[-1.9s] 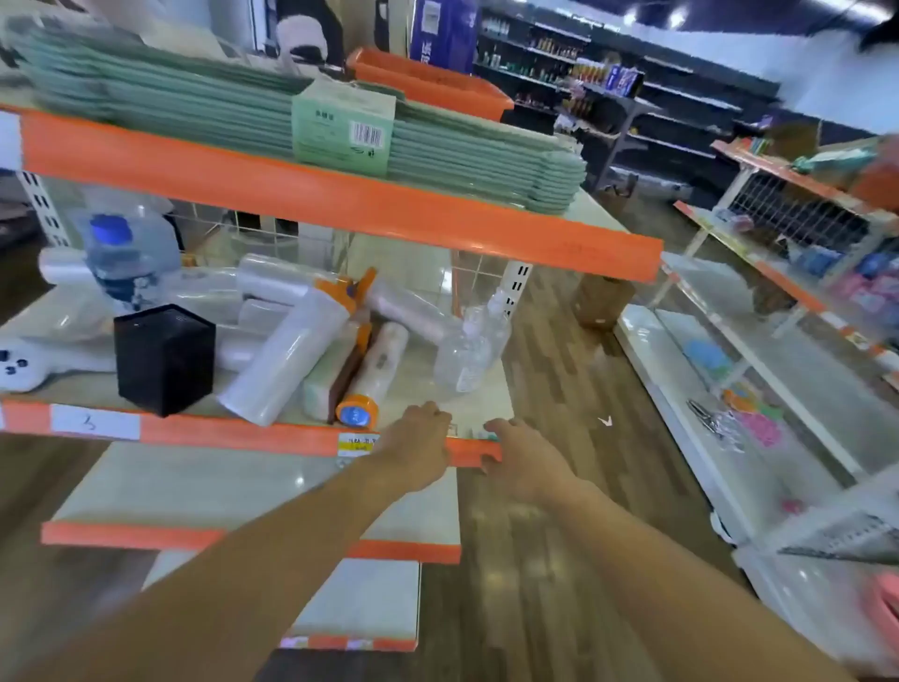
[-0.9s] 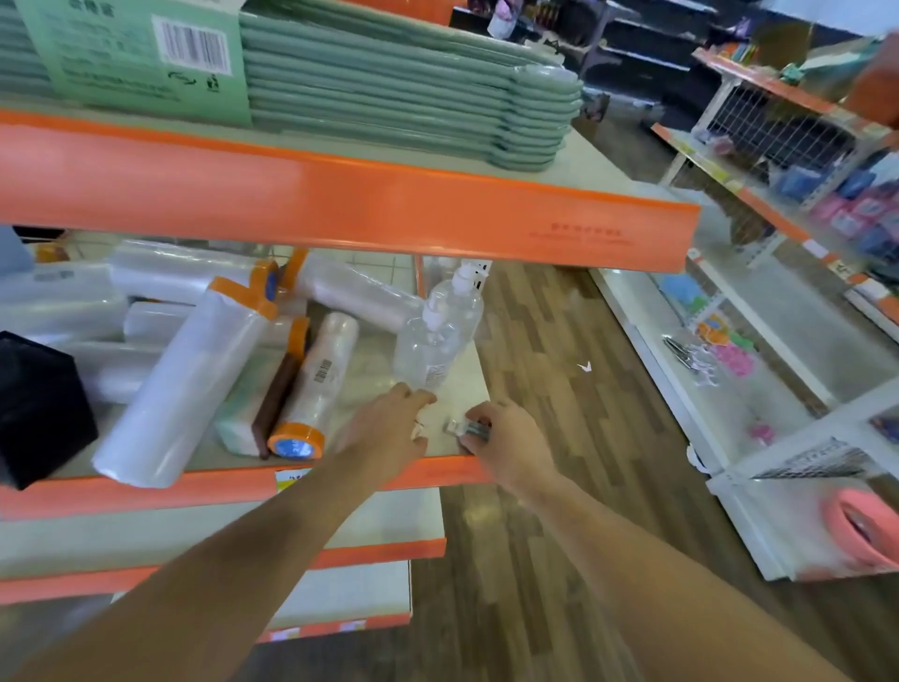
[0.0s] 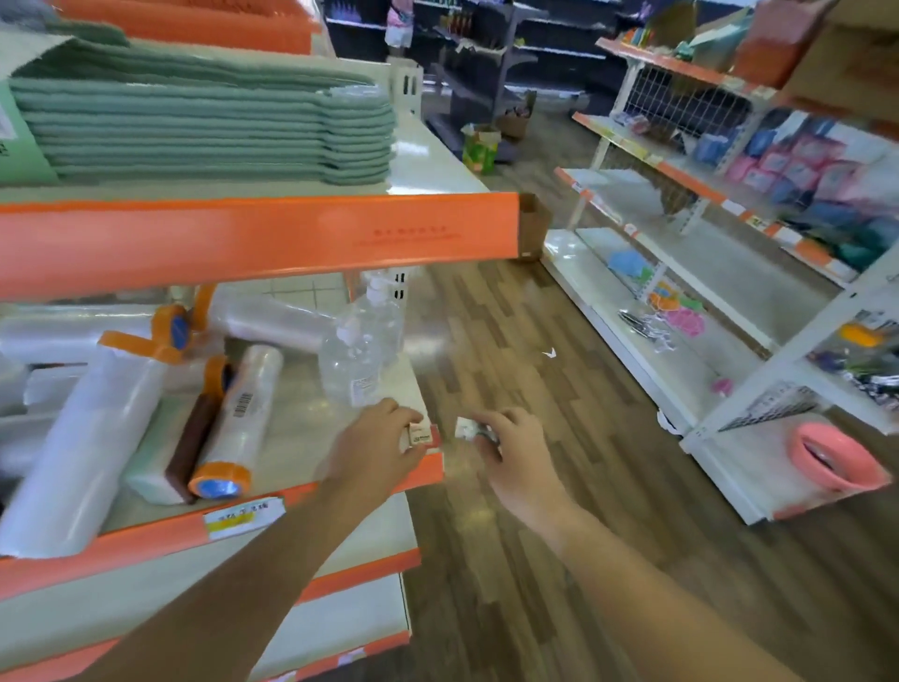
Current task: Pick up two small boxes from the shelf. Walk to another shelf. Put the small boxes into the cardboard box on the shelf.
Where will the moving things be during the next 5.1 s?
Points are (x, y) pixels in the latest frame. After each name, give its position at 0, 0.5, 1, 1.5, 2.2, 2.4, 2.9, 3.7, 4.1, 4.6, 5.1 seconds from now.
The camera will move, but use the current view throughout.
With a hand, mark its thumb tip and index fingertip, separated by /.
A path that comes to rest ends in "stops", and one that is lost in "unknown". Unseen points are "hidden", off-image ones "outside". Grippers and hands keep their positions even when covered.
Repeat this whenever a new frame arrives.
small red and white box: (420, 436) (768, 494) outside outside outside outside outside outside outside outside outside
small teal and white box: (473, 430) (816, 524) outside outside outside outside outside outside outside outside outside
left hand: (426, 438)/(426, 414) (752, 511)/(755, 483) outside outside outside outside outside outside outside outside outside
right hand: (482, 438)/(468, 415) (808, 544)/(825, 496) outside outside outside outside outside outside outside outside outside

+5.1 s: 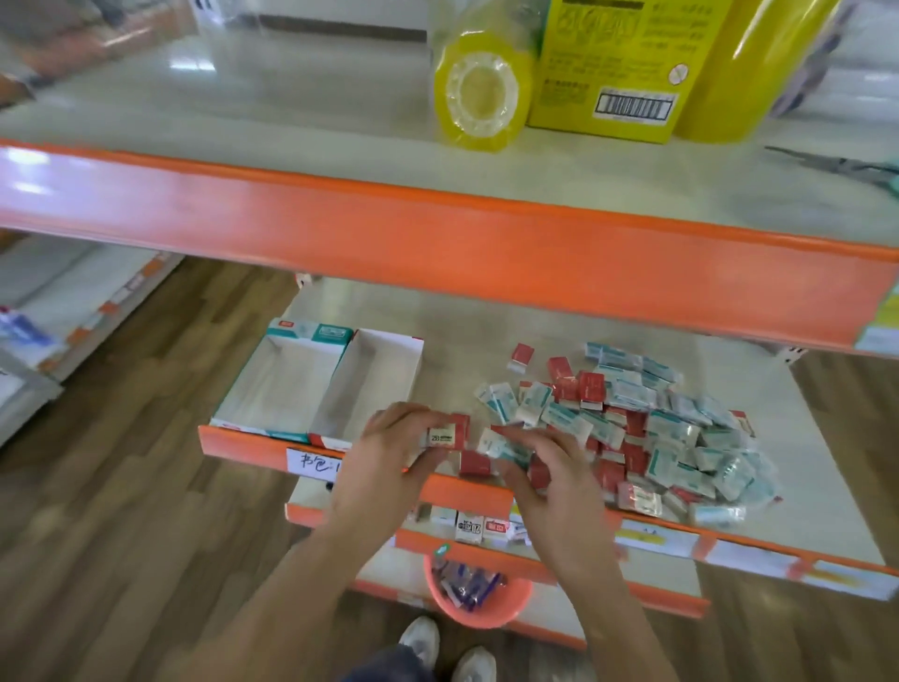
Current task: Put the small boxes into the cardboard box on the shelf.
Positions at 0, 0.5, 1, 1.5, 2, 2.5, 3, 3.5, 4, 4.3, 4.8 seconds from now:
small red and white box: (447, 433) (364, 421) (380, 428) (384, 443) (373, 441) stops
small teal and white box: (503, 449) (423, 425) (405, 397) (396, 399) (382, 393) (367, 391) (293, 398) (283, 410) (275, 416) (278, 421) (284, 428)
left hand: (442, 449)/(450, 424) (363, 424)/(370, 400) (378, 430)/(384, 413) (372, 419)/(389, 432) (354, 417)/(382, 415) (302, 390)/(329, 391) (250, 394)/(275, 361) (254, 405)/(286, 370) (257, 404)/(287, 373) (289, 377)/(315, 352) (410, 416)/(435, 398)
right hand: (501, 460)/(502, 433) (423, 435)/(420, 410) (406, 408)/(406, 383) (396, 409)/(399, 384) (384, 403)/(385, 378) (370, 402)/(370, 378) (289, 405)/(293, 380) (283, 403)/(283, 391) (294, 401)/(282, 393) (346, 378)/(340, 367) (449, 421)/(448, 408)

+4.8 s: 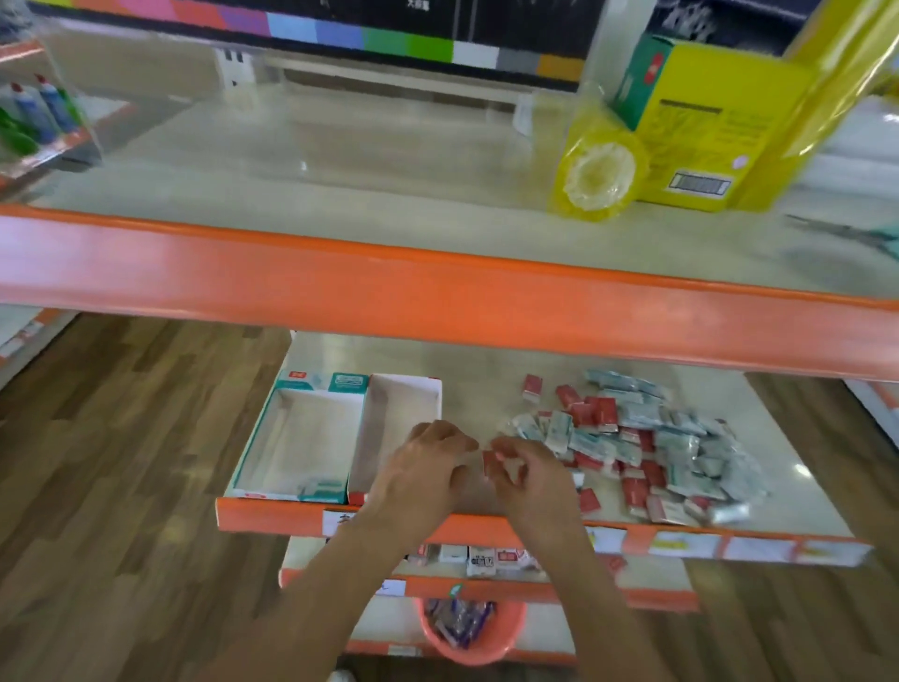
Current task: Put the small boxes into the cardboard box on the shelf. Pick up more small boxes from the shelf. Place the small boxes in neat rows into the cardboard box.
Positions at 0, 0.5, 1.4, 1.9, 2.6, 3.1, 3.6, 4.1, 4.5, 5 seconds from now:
small red and white box: (490, 461) (496, 471) (507, 491) (507, 494) (508, 478) (424, 441) (356, 446) (324, 456) (323, 464) (318, 465)
small red and white box: (520, 497) (517, 498) (535, 476) (536, 483) (542, 472) (475, 446) (408, 443) (380, 467) (376, 478) (375, 483)
left hand: (459, 460)/(479, 439) (495, 484)/(524, 455) (501, 490)/(498, 485) (493, 491)/(509, 457) (499, 478)/(513, 457) (425, 443)/(422, 430) (358, 444)/(363, 432) (316, 453)/(331, 432) (314, 460)/(333, 437) (309, 461)/(328, 437)
right hand: (493, 460)/(488, 447) (527, 499)/(515, 482) (549, 486)/(544, 470) (531, 488)/(537, 473) (535, 483)/(533, 465) (463, 452)/(469, 435) (392, 452)/(397, 433) (375, 478)/(365, 449) (384, 478)/(362, 453) (386, 476)/(367, 464)

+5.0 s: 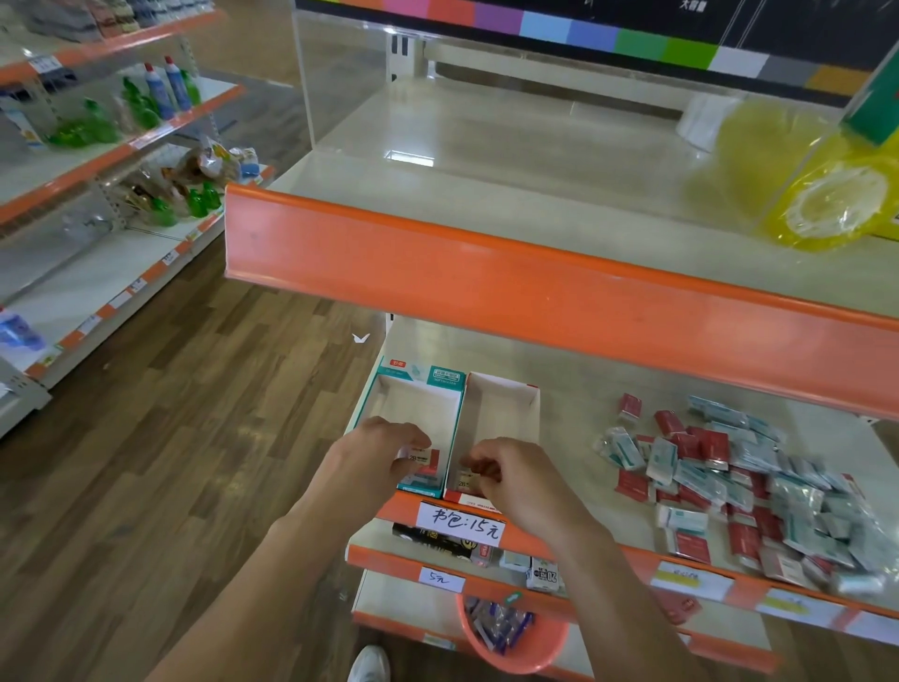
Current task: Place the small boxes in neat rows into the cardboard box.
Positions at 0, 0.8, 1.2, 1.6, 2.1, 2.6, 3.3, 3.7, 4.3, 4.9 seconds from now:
small red and white box: (421, 457) (424, 449) (496, 457) (530, 476) (544, 479) (560, 483) stops
small red and white box: (634, 485) (634, 485) (634, 485) (634, 485) (634, 485) (634, 485) (647, 489) (641, 503) (633, 512) (647, 498)
small teal and white box: (625, 447) (625, 447) (625, 447) (625, 447) (625, 447) (625, 447) (625, 447) (628, 458) (598, 483) (611, 473)
left hand: (413, 452)/(431, 431) (419, 443)/(430, 425) (488, 454)/(499, 434) (500, 470)/(524, 457) (535, 452)/(549, 448) (609, 485)/(627, 466) (604, 465)/(630, 418) (620, 471)/(620, 432) (589, 482)/(593, 459) (586, 497)/(610, 461)
right hand: (481, 477)/(462, 462) (493, 430)/(477, 420) (529, 449)/(516, 435) (568, 463)/(554, 448) (600, 489)/(588, 473) (638, 513)/(628, 474) (638, 498)/(645, 485) (649, 521)/(645, 495) (629, 519)/(625, 493) (642, 504)/(648, 488)

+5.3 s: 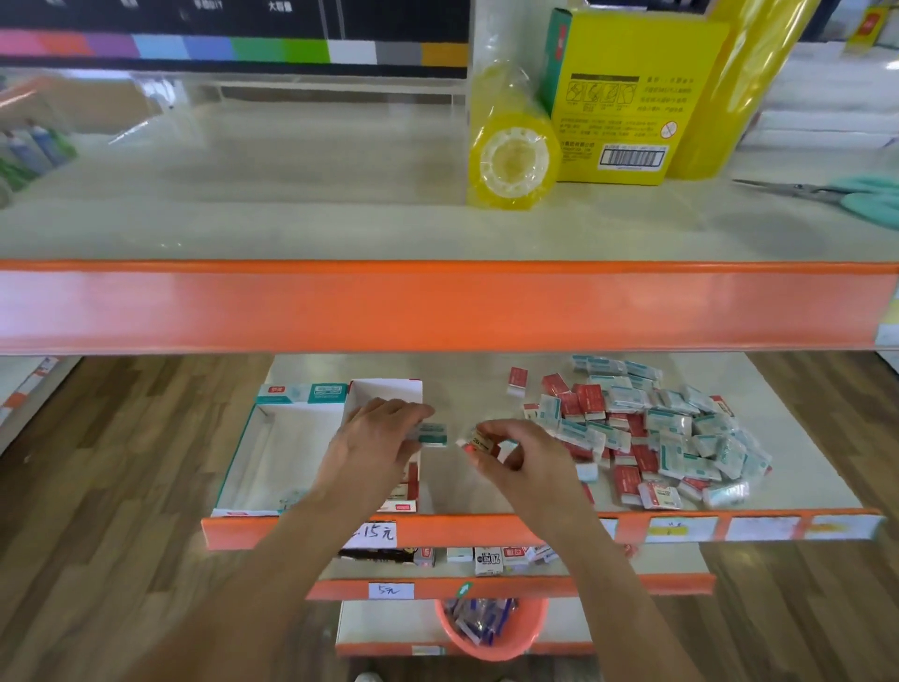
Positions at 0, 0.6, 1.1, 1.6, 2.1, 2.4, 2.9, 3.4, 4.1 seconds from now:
small red and white box: (478, 444) (373, 451) (321, 459) (327, 455) (357, 438) (360, 452) (362, 467) (362, 471) (362, 476)
small teal and white box: (430, 435) (321, 457) (256, 482) (254, 496) (257, 505) stops
left hand: (410, 456)/(426, 421) (309, 453)/(326, 429) (250, 473)/(283, 442) (243, 489)/(281, 456) (241, 490)/(276, 475) (260, 483)/(288, 452) (301, 459)/(322, 428) (367, 454)/(384, 418) (503, 466)/(502, 439)
right hand: (471, 448)/(476, 436) (356, 458)/(364, 438) (305, 470)/(313, 443) (315, 466)/(317, 443) (344, 447)/(347, 425) (353, 459)/(350, 437) (360, 460)/(353, 455) (412, 446)/(396, 433) (518, 441)/(509, 410)

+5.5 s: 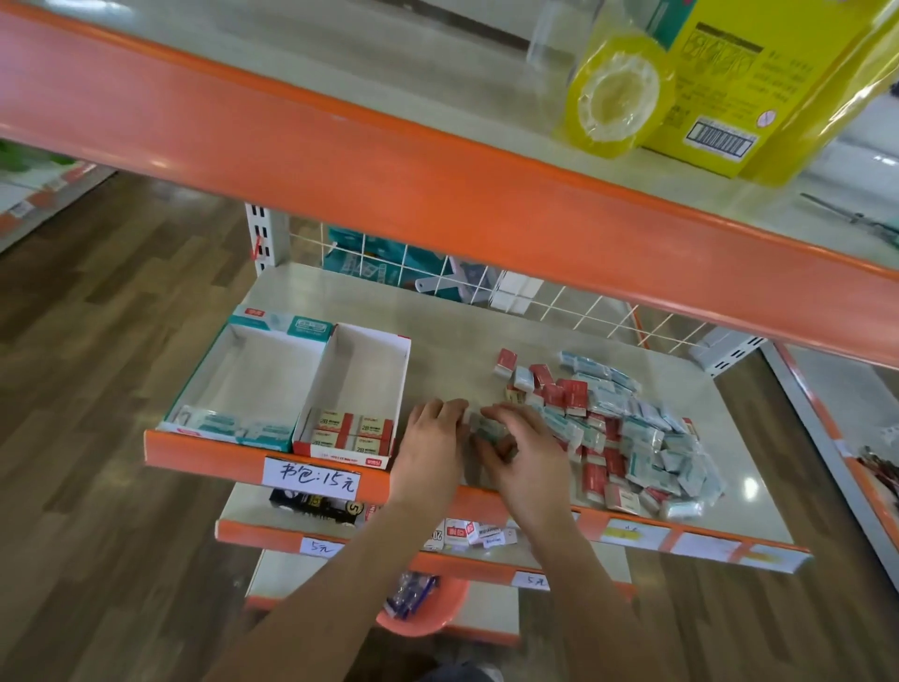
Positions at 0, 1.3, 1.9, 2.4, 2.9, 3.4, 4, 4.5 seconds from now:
small teal and white box: (486, 426) (394, 355) (300, 392) (283, 406) (278, 407) stops
small teal and white box: hidden hidden hidden hidden hidden hidden (541, 419) (487, 440)
left hand: (452, 424)/(465, 402) (414, 439)/(421, 414) (231, 388)/(246, 353) (220, 403)/(236, 355) (248, 394)/(257, 344) (364, 384)/(375, 358) (471, 451)/(491, 425) (467, 442)/(476, 410)
right hand: (480, 438)/(486, 415) (390, 366)/(392, 350) (279, 401)/(284, 384) (260, 406)/(256, 382) (273, 393)/(266, 377) (417, 396)/(403, 376) (535, 441)/(562, 404) (495, 456)/(486, 436)

